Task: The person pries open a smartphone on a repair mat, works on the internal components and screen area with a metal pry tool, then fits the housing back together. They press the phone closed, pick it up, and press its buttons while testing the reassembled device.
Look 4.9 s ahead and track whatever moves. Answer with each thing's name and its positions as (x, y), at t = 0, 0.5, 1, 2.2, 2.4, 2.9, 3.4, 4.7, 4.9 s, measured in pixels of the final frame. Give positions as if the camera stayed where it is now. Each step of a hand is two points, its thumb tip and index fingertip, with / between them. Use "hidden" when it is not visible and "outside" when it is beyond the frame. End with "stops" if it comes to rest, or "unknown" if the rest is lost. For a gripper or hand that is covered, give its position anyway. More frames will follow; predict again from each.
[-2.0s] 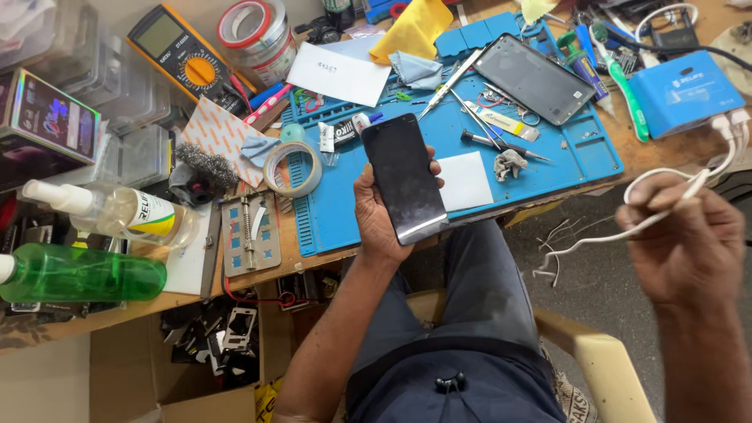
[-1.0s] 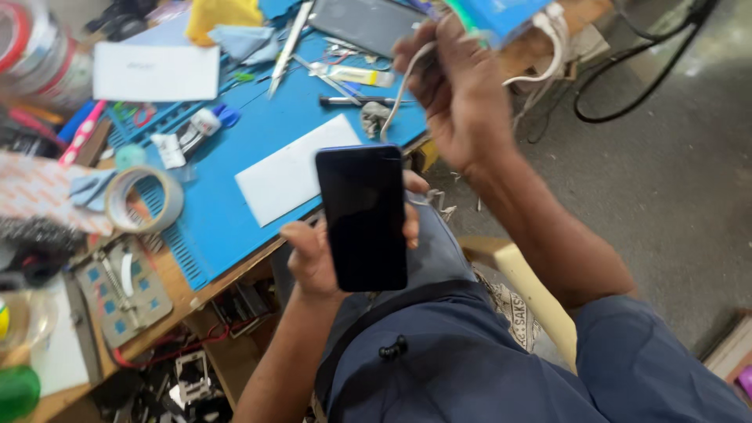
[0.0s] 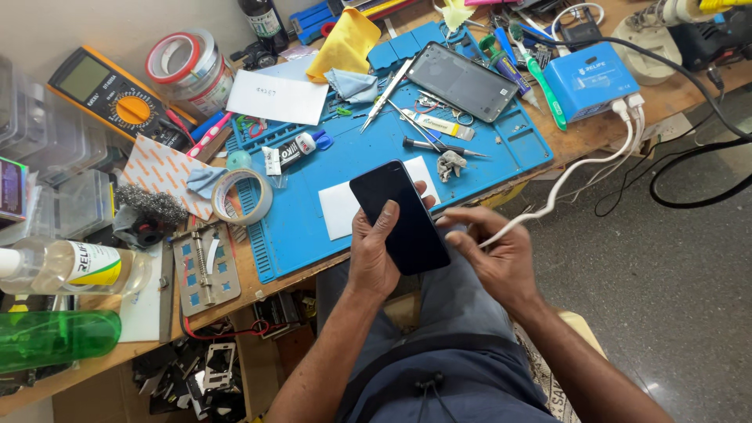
black smartphone with blue frame: (401, 217) (416, 224) (405, 220) (366, 209) (379, 207) (334, 200) (312, 205) (323, 208) (324, 209)
white multi-connector charging cable: (517, 220) (512, 219) (500, 216) (513, 253) (507, 245) (581, 218) (524, 224) (490, 235) (487, 238)
left hand: (393, 207)/(402, 184) (413, 211)/(410, 195) (342, 201)/(405, 181) (304, 172)/(358, 155) (319, 172)/(378, 157) (276, 202)/(312, 169) (263, 214)/(293, 179) (266, 214)/(303, 174) (266, 215)/(303, 174)
right hand: (445, 237)/(444, 216) (437, 228)/(439, 200) (432, 248)/(428, 226) (591, 294)/(595, 289) (605, 309)/(612, 308) (622, 286)/(611, 272) (498, 279)/(488, 274) (375, 245)/(368, 251) (370, 247)/(368, 262)

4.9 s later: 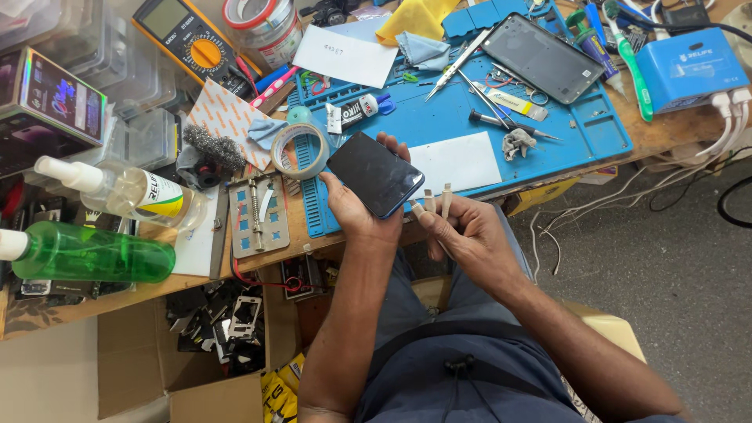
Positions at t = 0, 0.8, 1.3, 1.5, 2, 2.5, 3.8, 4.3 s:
black smartphone with blue frame: (375, 174) (361, 171) (362, 176) (369, 163) (377, 168) (406, 162) (451, 219) (442, 250)
white multi-connector charging cable: (552, 221) (559, 218) (557, 227) (552, 221) (513, 262) (531, 221) (555, 244) (560, 300)
left hand: (317, 172)/(361, 135) (295, 189)/(330, 125) (303, 200)/(359, 138) (311, 158)/(356, 117) (322, 144)/(385, 114) (368, 140)/(399, 124) (437, 200)/(428, 168) (430, 253)/(428, 228)
right hand: (424, 215)/(418, 231) (442, 206)/(435, 209) (436, 210)/(436, 212) (438, 221)/(437, 221) (484, 189)/(495, 161) (420, 177)/(412, 167) (466, 238)/(455, 228) (456, 259)/(449, 239)

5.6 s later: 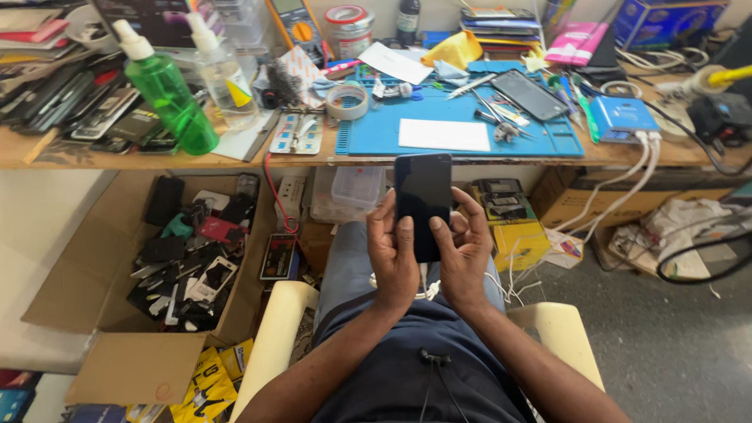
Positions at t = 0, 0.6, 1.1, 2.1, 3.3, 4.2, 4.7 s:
white multi-connector charging cable: (499, 276) (506, 287) (514, 289) (512, 286) (503, 288) stops
left hand: (405, 221)/(395, 194) (404, 215)/(395, 191) (402, 215)/(391, 191) (398, 214)/(387, 189) (403, 214)/(392, 188) (403, 213)/(391, 182) (401, 212)/(389, 173)

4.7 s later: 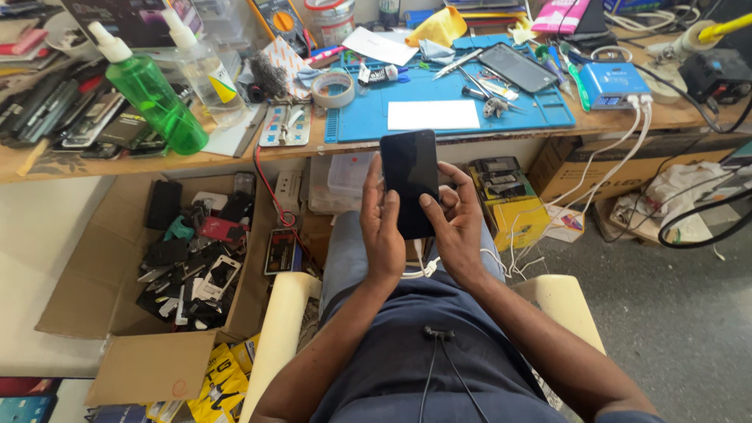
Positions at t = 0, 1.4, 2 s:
left hand: (393, 193)/(378, 155) (386, 185)/(378, 142) (408, 201)/(397, 149)
right hand: (425, 199)/(438, 166) (392, 229)/(417, 159) (392, 239)/(417, 175)

